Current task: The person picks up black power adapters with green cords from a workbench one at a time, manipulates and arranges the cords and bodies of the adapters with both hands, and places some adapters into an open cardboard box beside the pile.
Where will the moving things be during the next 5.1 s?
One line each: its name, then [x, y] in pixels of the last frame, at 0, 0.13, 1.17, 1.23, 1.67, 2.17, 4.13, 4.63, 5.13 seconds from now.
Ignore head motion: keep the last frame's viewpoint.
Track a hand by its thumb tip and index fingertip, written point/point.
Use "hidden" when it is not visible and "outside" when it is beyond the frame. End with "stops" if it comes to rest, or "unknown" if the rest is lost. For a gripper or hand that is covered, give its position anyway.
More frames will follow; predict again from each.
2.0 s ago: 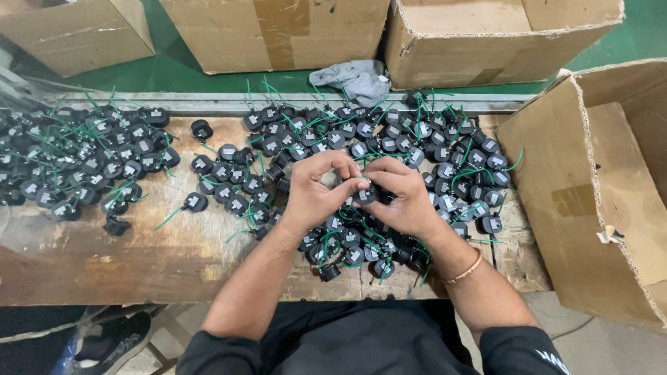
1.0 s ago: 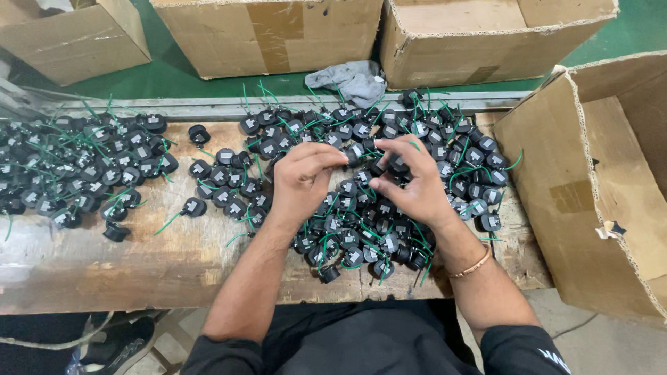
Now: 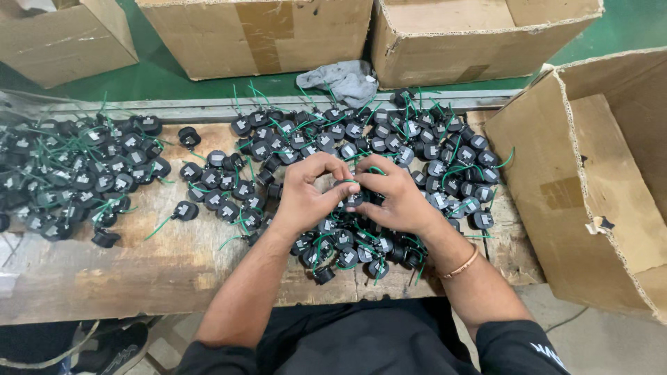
black adapter with green cord: [353, 199] [375, 183] [382, 191] [371, 204] [371, 198] [616, 192] hidden hidden hidden
black adapter with green cord: hidden hidden [344, 179] [350, 193] [351, 185] [597, 157] hidden hidden hidden
cardboard box with white label: hidden hidden hidden outside outside outside hidden outside [488, 11]
left hand: [356, 188]/[340, 180] [348, 188]/[337, 179] [323, 162]/[327, 153] [332, 167]/[336, 161] [350, 185]/[336, 181] [351, 186]/[345, 171] [342, 186]/[348, 154] [314, 153]/[319, 145] [349, 185]/[347, 182]
right hand: [353, 209]/[352, 180] [363, 199]/[373, 174] [353, 207]/[351, 161] [344, 223]/[339, 181] [349, 201]/[351, 172] [547, 173]/[588, 150] outside outside [380, 233]/[368, 152]

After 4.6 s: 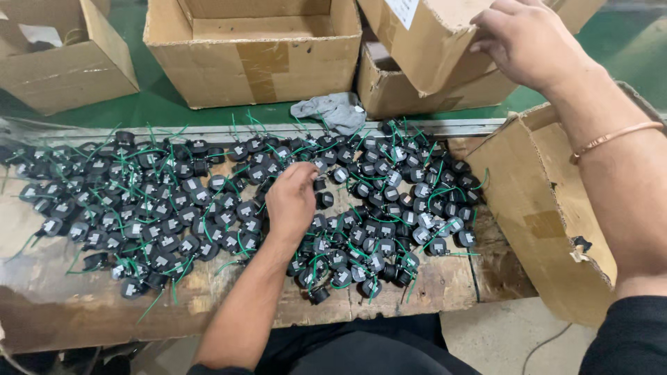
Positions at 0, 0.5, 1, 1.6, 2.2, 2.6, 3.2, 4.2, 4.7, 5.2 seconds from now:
cardboard box with white label: [459, 31] [453, 75] stops
black adapter with green cord: hidden hidden [324, 199] [393, 184] hidden hidden hidden hidden hidden hidden
black adapter with green cord: hidden hidden hidden [362, 210] [356, 209] [363, 209] [379, 193] hidden hidden hidden
black adapter with green cord: hidden hidden hidden hidden hidden hidden hidden [369, 216] [400, 205] [383, 207]
left hand: [309, 177]/[313, 170] [343, 207]/[341, 204] [350, 198]/[333, 192] [355, 209]/[355, 201] [346, 204]/[348, 197] [348, 212]/[333, 202] [334, 208]/[336, 204] [336, 221]/[322, 209] [326, 231]/[329, 220] [342, 209]/[343, 204]
right hand: [471, 43]/[473, 22] [373, 251]/[361, 176] [339, 227]/[341, 175] [387, 193]/[371, 170] [348, 226]/[348, 207] [350, 221]/[353, 201] [360, 220]/[358, 181] [351, 237]/[363, 212] [365, 213]/[382, 204] [354, 224]/[349, 184]

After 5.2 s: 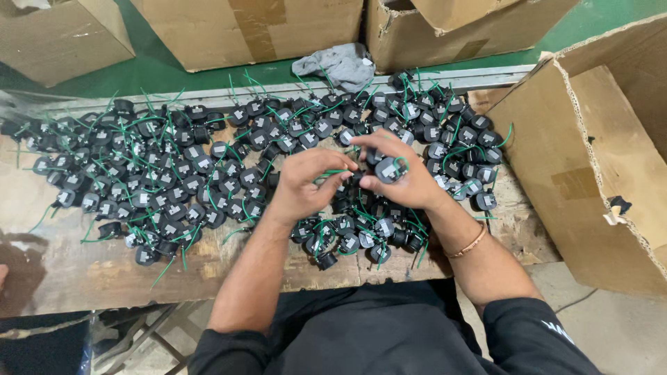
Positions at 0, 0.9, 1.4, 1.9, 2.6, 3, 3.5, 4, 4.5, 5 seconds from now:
large open cardboard box with torn rim: [599, 158] [599, 158] [599, 158] [599, 158] [624, 159] [616, 157] stops
black adapter with green cord: [390, 170] [386, 175] [443, 175] hidden hidden [612, 236] stops
black adapter with green cord: hidden [357, 173] [407, 157] [621, 138] [601, 178] [597, 179] stops
black adapter with green cord: hidden hidden hidden hidden [333, 173] [329, 166] [368, 210] [391, 211] [652, 129] [603, 118]
left hand: [347, 174]/[347, 167] [351, 173]/[345, 166] [338, 177]/[337, 165] [325, 200]/[337, 189] [334, 163]/[336, 154] [324, 144]/[328, 140] [365, 183]/[375, 179] [378, 218]/[360, 201] [299, 206]/[303, 189] [305, 178]/[307, 174]
right hand: [360, 189]/[355, 146] [357, 181]/[352, 134] [411, 165]/[418, 132] [589, 143]/[648, 100] [552, 183]/[571, 187] [536, 189]/[562, 156] [367, 228]/[372, 196] [393, 221]/[397, 196] [514, 213]/[540, 184] [378, 286]/[372, 274]

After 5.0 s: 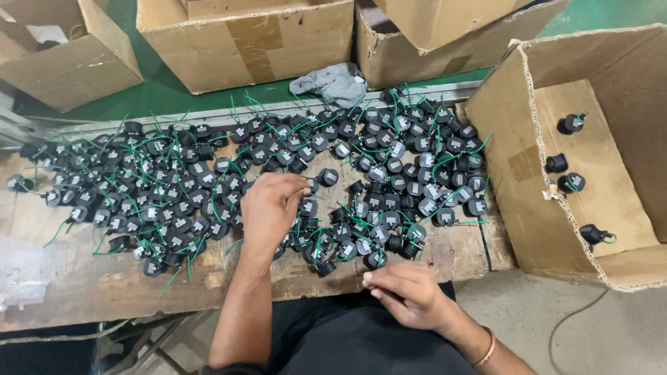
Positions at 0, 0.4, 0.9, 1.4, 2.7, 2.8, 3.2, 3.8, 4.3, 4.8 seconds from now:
black adapter with green cord: [310, 186] [364, 265] [371, 270] [368, 296] [373, 276] [359, 285] [391, 249] hidden hidden hidden
black adapter with green cord: hidden hidden hidden hidden hidden hidden [344, 249] [365, 277] [364, 278] [386, 282]
left hand: [303, 189]/[305, 186] [354, 232]/[359, 227] [364, 263]/[357, 260] [381, 287]/[366, 275] [368, 284]/[350, 265] [374, 280]/[350, 263] [342, 237]/[342, 226] [369, 259]/[376, 256] [358, 269]/[357, 267] [305, 211]/[307, 203]
right hand: [375, 290]/[369, 278] [364, 280]/[363, 216] [367, 285]/[350, 258] [365, 311]/[347, 288] [349, 294]/[352, 270] [345, 304]/[346, 280] [378, 260]/[373, 229] [345, 288]/[348, 259] [351, 282]/[360, 259] [354, 286]/[374, 275]

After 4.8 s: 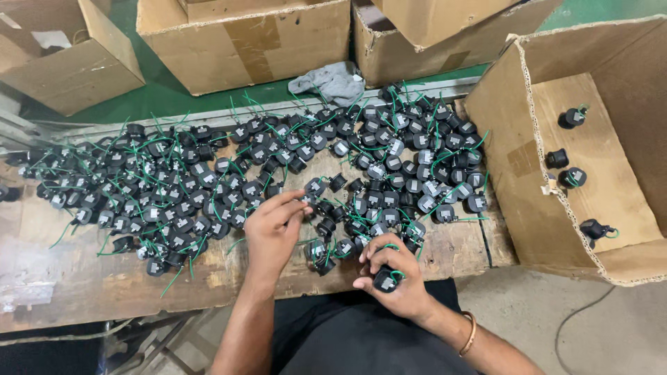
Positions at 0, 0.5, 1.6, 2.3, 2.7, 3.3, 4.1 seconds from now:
black adapter with green cord: [386, 279] [381, 281] [407, 263] [401, 266] [400, 267] [395, 254] [400, 275]
black adapter with green cord: hidden [360, 274] [389, 247] [381, 251] [380, 254] [384, 232] [396, 254]
black adapter with green cord: hidden hidden [315, 250] [366, 274] [360, 278] [359, 233] [369, 245]
black adapter with green cord: hidden hidden hidden hidden hidden [322, 258] [360, 266]
left hand: [304, 209]/[306, 202] [363, 261]/[368, 253] [310, 236]/[307, 229] [364, 270]/[355, 260] [355, 265]/[339, 254] [321, 235]/[314, 224] [354, 263]/[338, 256]
right hand: [353, 284]/[374, 272] [351, 289]/[358, 265] [390, 267]/[379, 235] [378, 272]/[373, 241] [375, 274]/[369, 245] [381, 258]/[377, 221] [367, 275]/[381, 243]

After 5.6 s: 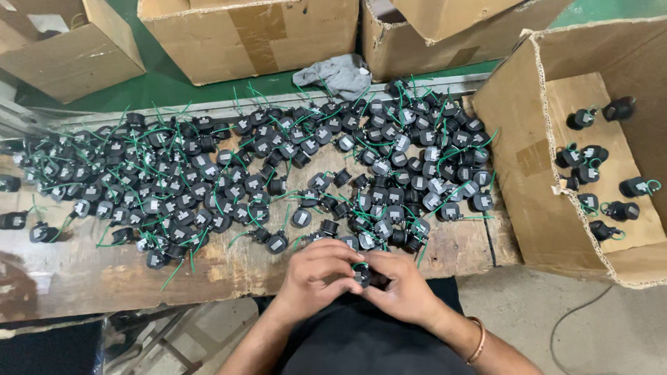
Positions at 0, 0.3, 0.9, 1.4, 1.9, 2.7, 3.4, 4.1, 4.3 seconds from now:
black adapter with green cord: [361, 275] [349, 296] [375, 277] hidden hidden hidden hidden hidden hidden
black adapter with green cord: hidden [317, 242] [312, 245] [333, 267] [359, 294] [359, 290] [375, 274] hidden hidden
black adapter with green cord: [328, 228] [328, 228] [328, 228] [328, 228] [328, 228] [328, 228] [346, 252] [366, 279] [361, 284]
left hand: [359, 286]/[344, 273] [332, 285]/[311, 267] [319, 257]/[304, 229] [354, 286]/[378, 269] [348, 278]/[350, 270] [366, 282]/[355, 271] [323, 242]/[327, 231] [357, 281]/[358, 271] [366, 279]/[347, 270]
right hand: [359, 291]/[360, 274] [347, 304]/[343, 285] [368, 284]/[356, 266] [360, 292]/[358, 243] [351, 315]/[346, 281] [350, 303]/[353, 271] [365, 283]/[359, 260] [357, 295]/[363, 263] [358, 288]/[360, 264]

